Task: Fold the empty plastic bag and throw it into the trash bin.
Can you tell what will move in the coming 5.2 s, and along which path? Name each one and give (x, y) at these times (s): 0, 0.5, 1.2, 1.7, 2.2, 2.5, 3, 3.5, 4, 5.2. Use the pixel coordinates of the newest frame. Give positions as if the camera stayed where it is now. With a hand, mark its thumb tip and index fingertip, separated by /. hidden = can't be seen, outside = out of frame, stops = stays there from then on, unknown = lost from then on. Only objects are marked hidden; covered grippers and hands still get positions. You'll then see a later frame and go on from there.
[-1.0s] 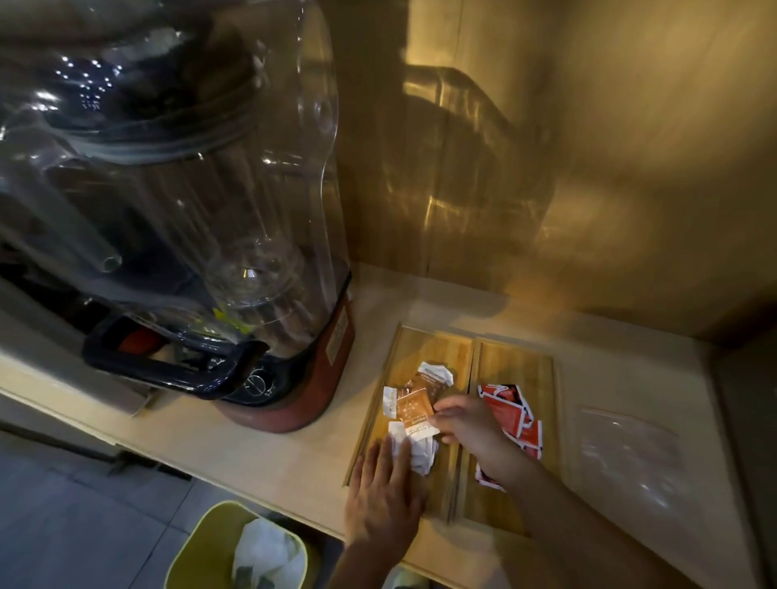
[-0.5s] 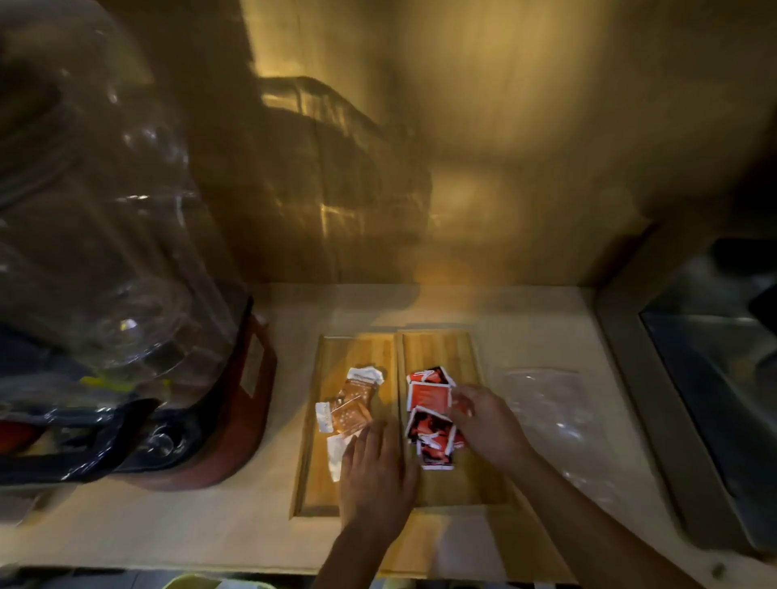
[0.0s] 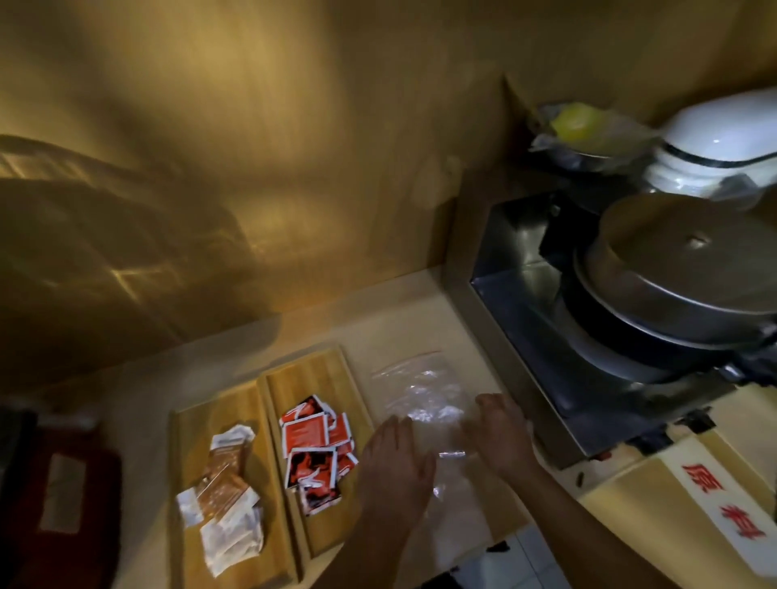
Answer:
clear plastic zip bag: (431, 431) (450, 435) (425, 389) (400, 378) (386, 393) (391, 377) (395, 419) (395, 416) (352, 395) outside
left hand: (434, 465)/(414, 451) (431, 435)/(405, 422) (415, 405)/(416, 394) (388, 405)/(385, 407) (346, 380)/(359, 391) (345, 394)/(358, 378) (323, 399)/(350, 398) (381, 443)/(376, 421) (338, 408)/(334, 398) outside
right hand: (464, 423)/(473, 403) (471, 442)/(471, 433) (444, 378)/(443, 376) (422, 366)/(421, 366) (409, 380)/(406, 374) (427, 371)/(410, 359) (442, 389)/(442, 398) (430, 365)/(411, 357) (390, 410)/(381, 364) outside

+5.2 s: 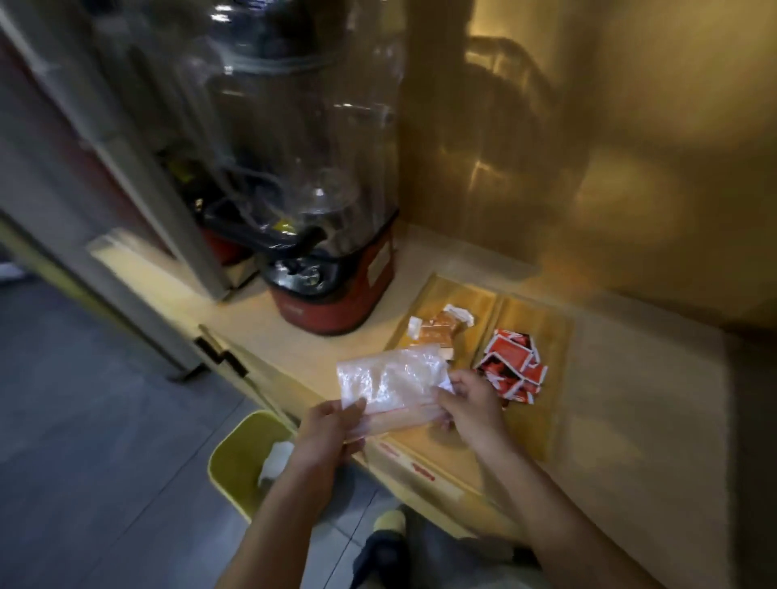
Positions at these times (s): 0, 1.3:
clear plastic zip bag: (393, 390) (243, 473)
left hand: (366, 400)/(367, 410) (230, 539)/(229, 535)
right hand: (432, 389)/(435, 387) (280, 481)/(286, 464)

